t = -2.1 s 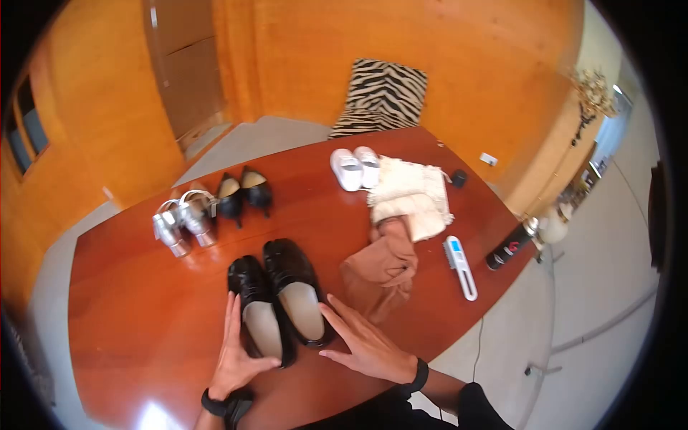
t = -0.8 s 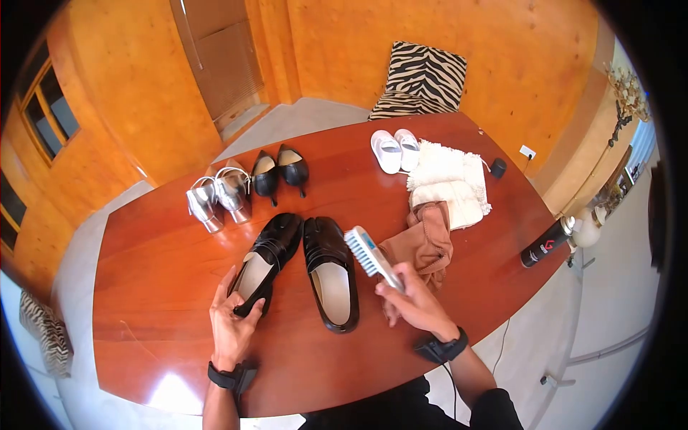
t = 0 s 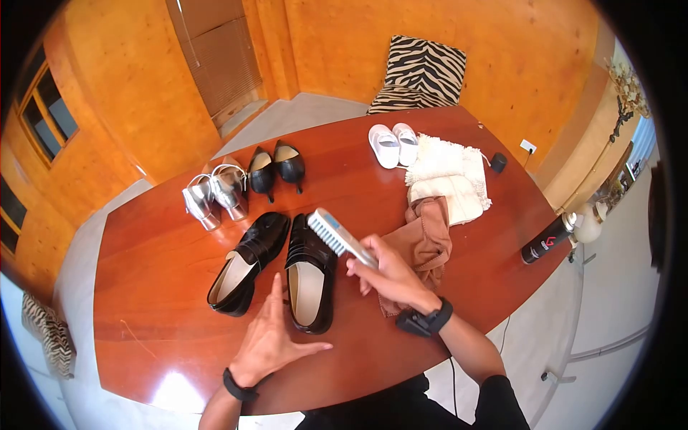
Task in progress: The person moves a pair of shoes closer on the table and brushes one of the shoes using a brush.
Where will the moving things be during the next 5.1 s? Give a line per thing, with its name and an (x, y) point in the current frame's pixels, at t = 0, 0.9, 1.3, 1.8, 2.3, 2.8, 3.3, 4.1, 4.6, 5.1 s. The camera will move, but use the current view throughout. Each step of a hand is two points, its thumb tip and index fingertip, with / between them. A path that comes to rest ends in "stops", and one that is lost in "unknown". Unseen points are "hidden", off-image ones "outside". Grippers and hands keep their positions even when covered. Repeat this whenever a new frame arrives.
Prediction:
black leather loafer: (311, 271) (304, 262) (310, 261) (316, 261) (314, 266) (306, 260) stops
white shoe brush: (343, 239) (333, 235) (334, 243) (373, 210) (345, 250) (359, 216) (332, 241) (322, 267) (333, 242) (330, 263)
left hand: (327, 347)/(274, 276) (290, 315)/(272, 277) (276, 317)/(265, 269) (279, 315)/(272, 281) (276, 316)/(275, 285) (282, 320)/(266, 284) (283, 314)/(264, 281) (291, 317)/(266, 290) (293, 312)/(265, 292) (297, 314)/(267, 293)
right hand: (347, 264)/(355, 257) (344, 254)/(346, 240) (348, 261)/(351, 249) (377, 231)/(385, 219) (363, 267)/(361, 253) (365, 237)/(377, 233) (347, 263)/(355, 259) (330, 295)/(346, 293) (339, 269)/(353, 265) (347, 288)/(359, 277)

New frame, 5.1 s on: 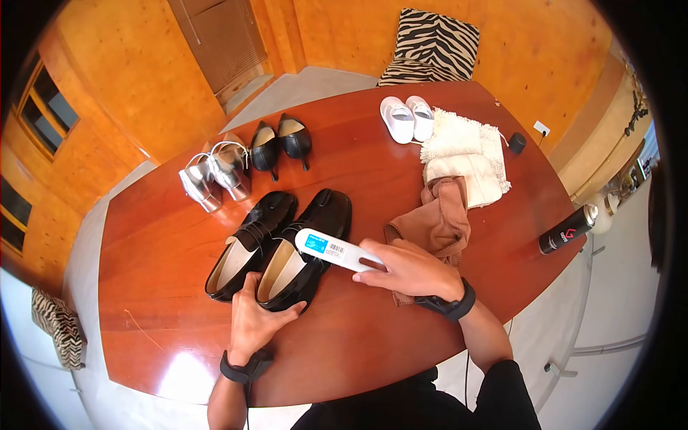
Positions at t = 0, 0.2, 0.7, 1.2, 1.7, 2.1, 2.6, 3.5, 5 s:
black leather loafer: (305, 250) (308, 251) (309, 250) (308, 250) (308, 249) (307, 249) (310, 248) (318, 249) (323, 251)
white shoe brush: (340, 252) (352, 259) (344, 225) (345, 240) (353, 250) (333, 228) (351, 247) (338, 230) (337, 238)
right hand: (358, 278)/(371, 264) (375, 276)/(374, 257) (358, 245)/(368, 231) (358, 260)/(374, 251) (367, 253)/(385, 250) (350, 240)/(368, 240) (364, 250)/(378, 247) (353, 230)/(360, 233) (354, 237)/(364, 252)

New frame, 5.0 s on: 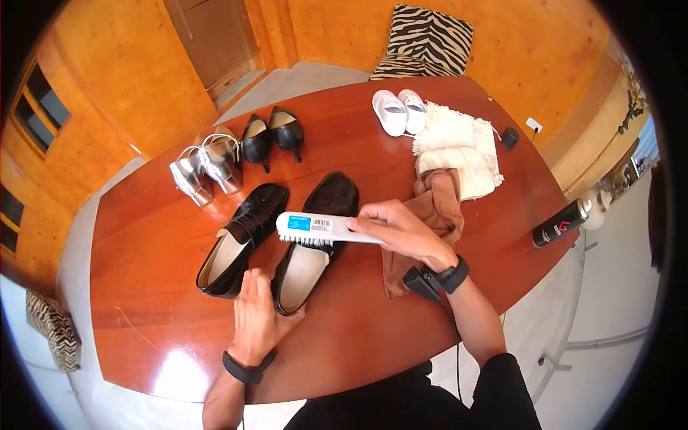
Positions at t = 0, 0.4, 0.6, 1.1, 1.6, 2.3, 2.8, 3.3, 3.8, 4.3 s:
black leather loafer: (315, 243) (307, 241) (304, 242) (294, 239) (293, 239) (305, 240) stops
white shoe brush: (329, 229) (353, 187) (319, 245) (322, 234) (326, 235) (313, 209) (361, 255) (305, 220) (329, 211) (334, 218)
left hand: (296, 301)/(275, 274) (296, 299)/(267, 275) (296, 300)/(264, 274) (287, 291)/(260, 272) (285, 287)/(260, 269) (303, 294)/(269, 274) stops
right hand: (346, 228)/(356, 244) (365, 194)/(367, 212) (338, 241)/(345, 265) (337, 238)/(342, 261) (343, 239)/(349, 263) (329, 220)/(342, 233) (383, 261)/(374, 249) (330, 231)/(320, 215) (366, 220)/(346, 199) (364, 241)/(353, 204)

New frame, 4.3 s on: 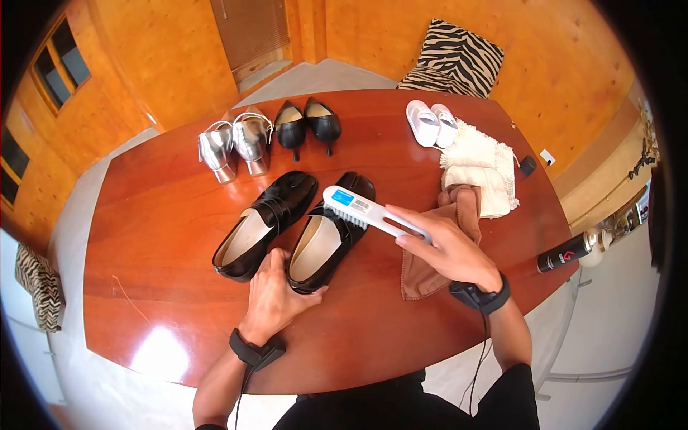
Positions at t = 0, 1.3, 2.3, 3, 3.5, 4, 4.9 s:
white shoe brush: (372, 214) (369, 215) (344, 186) (367, 247) (367, 203) (344, 218) (367, 239)
right hand: (399, 241)/(391, 204) (403, 239)/(388, 205) (368, 220)/(364, 181) (391, 286)/(387, 243) (392, 245)/(391, 199) (374, 243)/(356, 210) (396, 273)/(386, 232)

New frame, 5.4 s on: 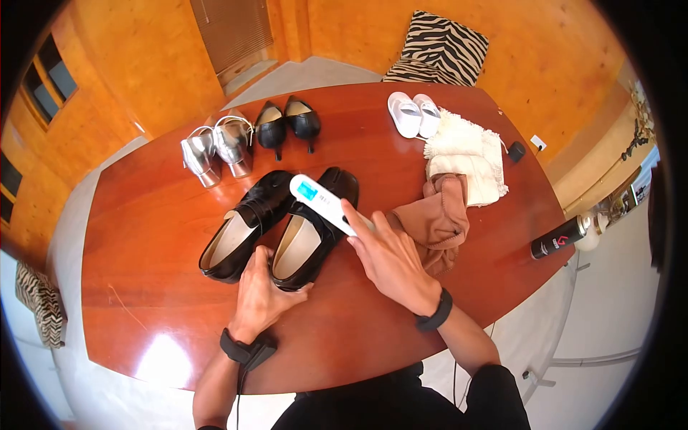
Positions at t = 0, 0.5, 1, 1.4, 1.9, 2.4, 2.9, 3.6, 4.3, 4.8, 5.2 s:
black leather loafer: (315, 229) (315, 229) (316, 228) (315, 228) (315, 229) (314, 229) (320, 229) (325, 236) (325, 236) (339, 244) (334, 240)
white shoe brush: (328, 205) (362, 226) (325, 203) (411, 238) (356, 221) (357, 195) (346, 196) (346, 214) (380, 225) (405, 181) (407, 171)
left hand: (308, 287)/(274, 258) (307, 287)/(274, 256) (307, 287)/(275, 258) (307, 286)/(275, 258) (306, 286)/(281, 257) (304, 286)/(282, 256) (305, 287)/(281, 251) (278, 288)/(285, 254) (278, 296)/(286, 258) (292, 294)/(308, 269) (284, 295)/(299, 265)
right hand: (355, 243)/(351, 202) (390, 256)/(377, 223) (355, 230)/(342, 199) (438, 265)/(430, 232) (371, 262)/(371, 220) (379, 226)/(373, 188) (369, 220)/(358, 186) (362, 242)/(365, 214) (393, 249)/(382, 210) (412, 205)/(413, 170) (406, 196)/(408, 167)

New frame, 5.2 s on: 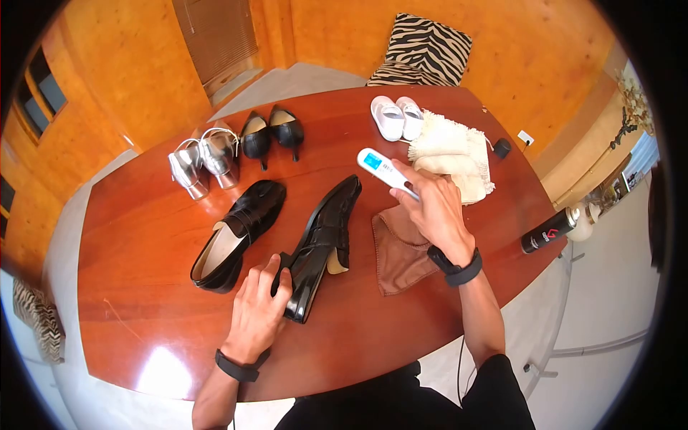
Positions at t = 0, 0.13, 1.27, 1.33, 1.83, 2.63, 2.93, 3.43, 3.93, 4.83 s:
black leather loafer: (320, 246) (318, 248) (316, 243) (314, 243) (302, 236) (306, 240) (303, 236) (291, 230) (287, 232) (285, 229)
white shoe brush: (389, 174) (366, 188) (381, 173) (374, 175) (357, 174) (317, 244) (360, 238) (317, 235) (314, 177) (360, 239)
left hand: (275, 302)/(287, 272) (274, 304)/(283, 271) (269, 302)/(277, 266) (268, 301)/(274, 265) (280, 293)/(260, 261) (260, 296)/(265, 263) (268, 293)/(259, 261) (276, 291)/(256, 253) (275, 290)/(253, 252) (275, 288)/(249, 256)
right hand: (389, 199)/(390, 171) (377, 211)/(377, 175) (384, 197)/(384, 165) (379, 197)/(380, 163) (362, 192)/(363, 164) (342, 269)/(322, 235) (375, 263)/(364, 225) (333, 258)/(321, 224) (317, 197)/(320, 162) (368, 260)/(379, 255)

